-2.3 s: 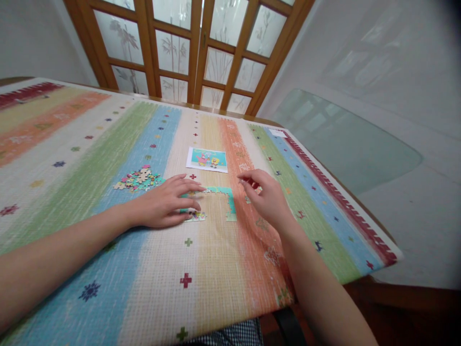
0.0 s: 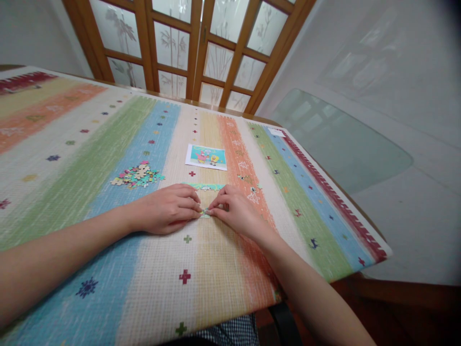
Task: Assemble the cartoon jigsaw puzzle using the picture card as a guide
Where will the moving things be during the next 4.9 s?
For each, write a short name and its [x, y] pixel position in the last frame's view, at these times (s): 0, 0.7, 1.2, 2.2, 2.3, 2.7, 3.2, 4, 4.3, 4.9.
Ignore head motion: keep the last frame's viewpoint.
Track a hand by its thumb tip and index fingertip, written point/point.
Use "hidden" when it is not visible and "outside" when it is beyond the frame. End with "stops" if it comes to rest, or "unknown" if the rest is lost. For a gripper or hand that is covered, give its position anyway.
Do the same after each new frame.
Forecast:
small dark-patterned jigsaw piece: [241, 177] [241, 177] [241, 177] [241, 177] [241, 177] [241, 177] [241, 177] [240, 180] [233, 184] [217, 203]
right hand: [209, 211]/[209, 212] [210, 218]/[209, 214] [210, 216]/[211, 214] [210, 213]/[207, 215] [213, 206]/[210, 208] [268, 186]/[263, 185] [255, 193]/[254, 194] [242, 180]/[242, 181] [234, 186]/[228, 182] [220, 202]/[219, 204]

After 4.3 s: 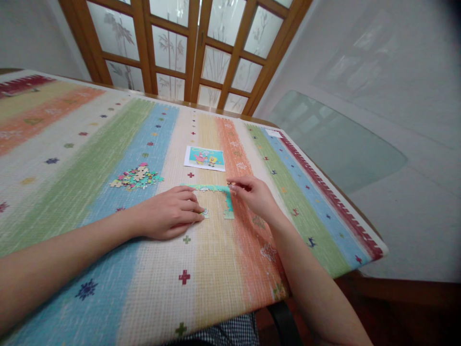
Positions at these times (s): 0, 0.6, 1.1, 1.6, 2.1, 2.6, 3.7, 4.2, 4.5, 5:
small dark-patterned jigsaw piece: [231, 185] [216, 204] [236, 193] stops
small green-and-dark jigsaw piece: [251, 190] [251, 190] [251, 190] [248, 190] [245, 188] [211, 214] stops
left hand: [191, 225]/[205, 224] [191, 225]/[206, 224] [190, 225]/[205, 223] [190, 224]/[205, 223] [191, 224]/[205, 224] [190, 225]/[205, 223] [195, 226]/[209, 223] [196, 225]/[209, 222] [199, 225]/[208, 223] [200, 224]/[206, 222]
right hand: [233, 187]/[227, 182] [218, 203]/[218, 205] [254, 183]/[251, 182] [250, 192]/[252, 191] [245, 189]/[244, 187] [213, 211]/[211, 215] [216, 216]/[213, 217] [217, 216]/[212, 219] [215, 216]/[210, 219] [242, 193]/[239, 191]

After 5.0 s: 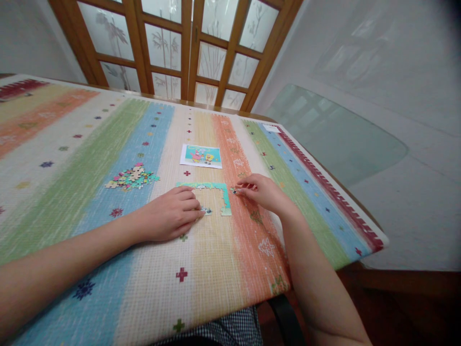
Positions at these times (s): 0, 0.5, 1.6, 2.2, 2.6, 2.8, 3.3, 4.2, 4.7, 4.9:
small dark-patterned jigsaw piece: [233, 190] [233, 192] [214, 210] stops
left hand: [197, 222]/[203, 220] [196, 222]/[203, 220] [198, 221]/[204, 221] [202, 224]/[213, 218] [203, 224]/[213, 219] [202, 224]/[214, 218] [204, 227]/[216, 222] stops
right hand: [239, 190]/[237, 188] [234, 192]/[238, 192] [214, 206]/[220, 213] [214, 205]/[219, 208] [226, 198]/[222, 200] [220, 210]/[215, 211] [263, 174]/[259, 174] [252, 184]/[257, 186] [256, 185]/[257, 186] [256, 192]/[258, 190]

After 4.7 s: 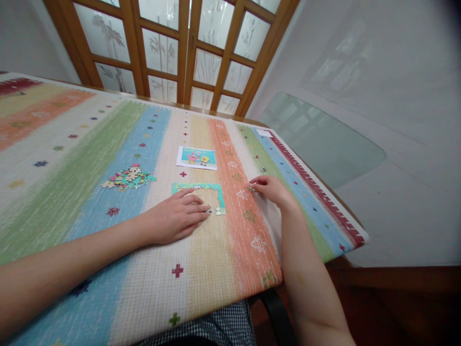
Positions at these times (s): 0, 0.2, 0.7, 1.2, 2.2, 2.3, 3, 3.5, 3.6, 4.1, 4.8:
small light green jigsaw piece: [251, 185] [250, 188] [254, 193] [255, 193] [213, 209] [213, 210] [213, 211] [214, 210] [214, 210] [214, 210] hidden
right hand: [249, 186]/[250, 187] [250, 192]/[251, 191] [256, 196]/[253, 193] [254, 194]/[256, 192] [214, 206]/[219, 212] [214, 206]/[220, 212] [215, 206]/[220, 212] [223, 199]/[225, 207] [228, 199]/[228, 206] [223, 223]/[218, 212] [225, 223]/[219, 211]

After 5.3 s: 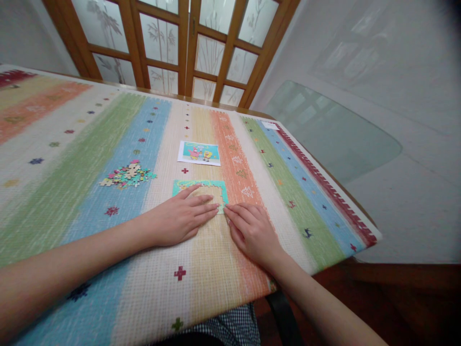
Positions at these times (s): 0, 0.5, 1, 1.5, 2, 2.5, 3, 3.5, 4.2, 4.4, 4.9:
left hand: [202, 227]/[220, 215] [204, 227]/[219, 215] [180, 210]/[198, 199] [180, 242]/[198, 217] [184, 233]/[200, 208] [181, 212]/[186, 182] [180, 212]/[186, 180] [179, 211]/[186, 179] [178, 210]/[185, 188] [178, 207]/[186, 187] [142, 182]/[142, 163]
right hand: [232, 223]/[223, 212] [230, 221]/[222, 216] [231, 221]/[223, 207] [211, 244]/[204, 211] [212, 236]/[204, 208] [216, 207]/[213, 182] [216, 207]/[212, 184] [230, 188]/[229, 168] [232, 181]/[230, 172] [231, 182]/[228, 175] [230, 183]/[226, 180]

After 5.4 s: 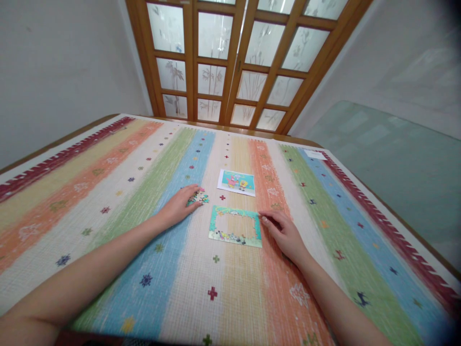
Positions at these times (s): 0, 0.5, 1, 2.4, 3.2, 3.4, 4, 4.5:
left hand: [201, 202]/[201, 190] [201, 199]/[204, 198] [193, 187]/[189, 195] [186, 196]/[184, 195] [187, 195]/[182, 194] [187, 192]/[183, 193] [189, 190]/[188, 183] [194, 191]/[197, 188]
right hand: [264, 219]/[260, 216] [263, 220]/[258, 218] [263, 220]/[258, 218] [262, 220]/[257, 218] [264, 219]/[259, 217] [274, 213]/[268, 210] [279, 213]/[273, 209] [280, 214]/[273, 210]

